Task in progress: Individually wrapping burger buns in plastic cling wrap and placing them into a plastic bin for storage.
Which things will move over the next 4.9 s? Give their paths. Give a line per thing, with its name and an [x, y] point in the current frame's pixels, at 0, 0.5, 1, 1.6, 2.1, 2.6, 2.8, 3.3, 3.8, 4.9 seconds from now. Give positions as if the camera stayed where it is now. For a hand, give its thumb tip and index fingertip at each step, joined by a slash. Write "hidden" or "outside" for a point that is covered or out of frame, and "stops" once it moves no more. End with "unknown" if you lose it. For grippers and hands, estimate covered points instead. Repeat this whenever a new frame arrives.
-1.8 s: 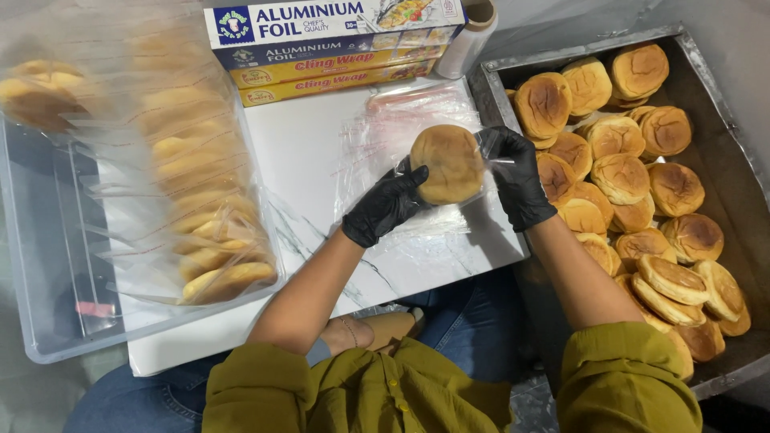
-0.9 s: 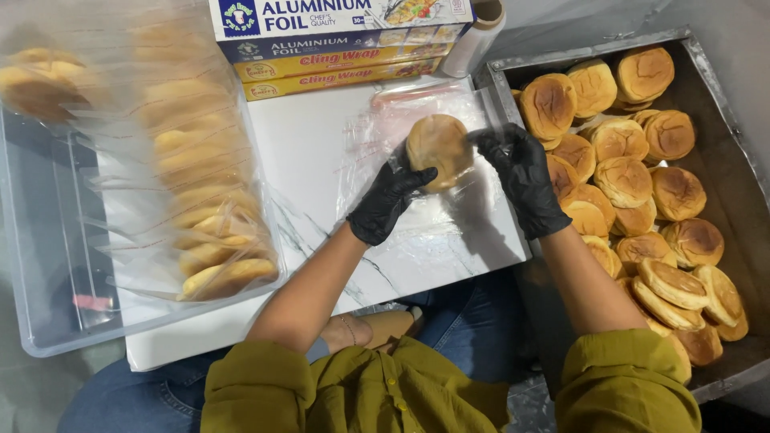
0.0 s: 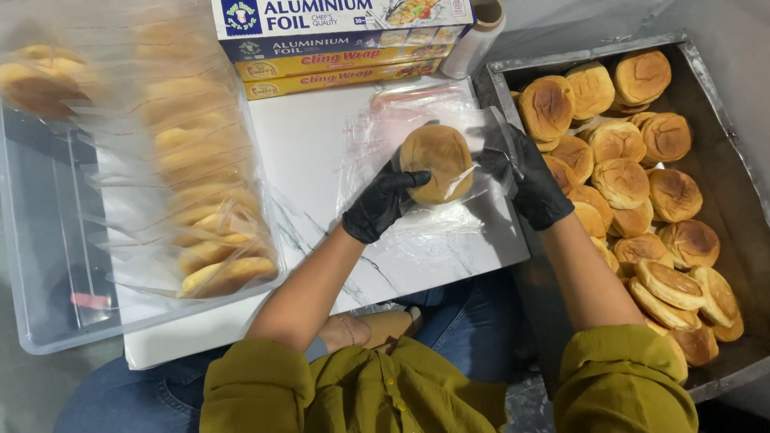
right hand: [495, 141]/[498, 126] [474, 150]/[479, 137] [478, 145]/[476, 136] [480, 144]/[476, 137] [481, 148]/[477, 138] [478, 149]/[476, 137] [475, 150]/[474, 136] [477, 152]/[478, 138] [471, 143]/[471, 131] [472, 162]/[467, 146]

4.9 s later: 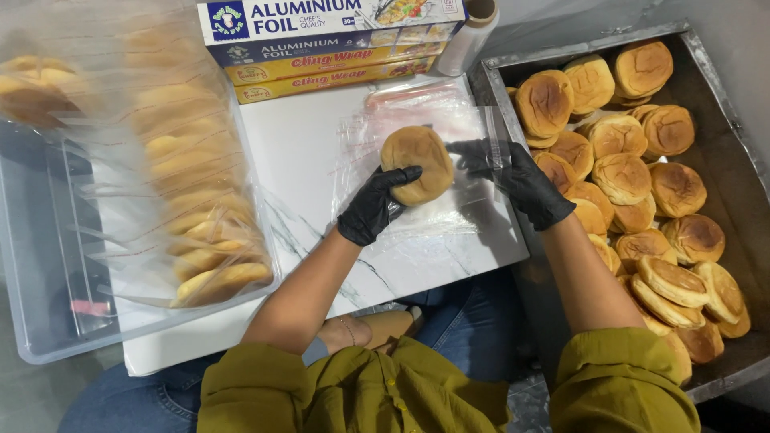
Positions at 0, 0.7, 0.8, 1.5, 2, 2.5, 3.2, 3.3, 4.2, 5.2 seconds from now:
burger bun in clear plastic bag: [417, 165] [416, 164] [416, 164] [415, 167] [407, 149] [408, 143] [429, 152] [432, 157] [457, 184] [399, 169]
left hand: [423, 169]/[419, 145] [421, 168]/[417, 145] [421, 167]/[418, 144] [415, 189]/[413, 165] [408, 158]/[407, 136] [415, 163]/[408, 130] [401, 136]/[419, 132] [398, 126]/[420, 123] [451, 202]/[431, 141] [390, 172]/[372, 149]
right hand: [467, 162]/[462, 146] [472, 154]/[458, 145] [472, 152]/[458, 144] [476, 161]/[450, 160] [484, 164]/[480, 147] [453, 170]/[454, 161] [454, 148]/[462, 133] [450, 154]/[458, 139] [499, 129]/[499, 129] [468, 175]/[463, 156]

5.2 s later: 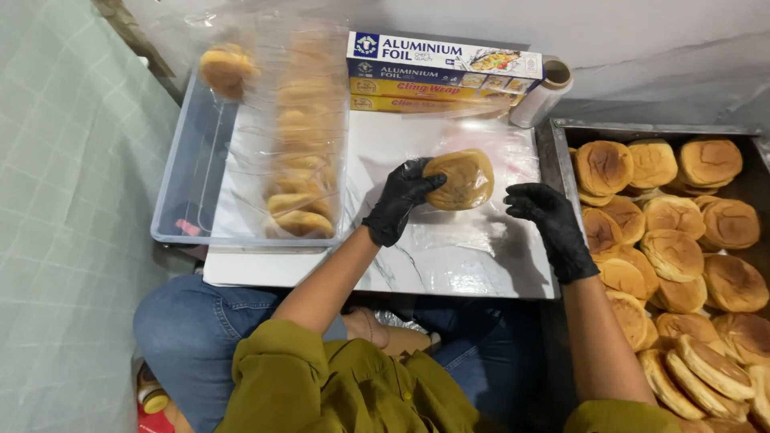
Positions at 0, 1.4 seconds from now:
burger bun in clear plastic bag: [458, 179] [486, 187]
left hand: [451, 178]/[441, 159] [443, 193]/[433, 177]
right hand: [516, 200]/[515, 185] [486, 190]/[491, 179]

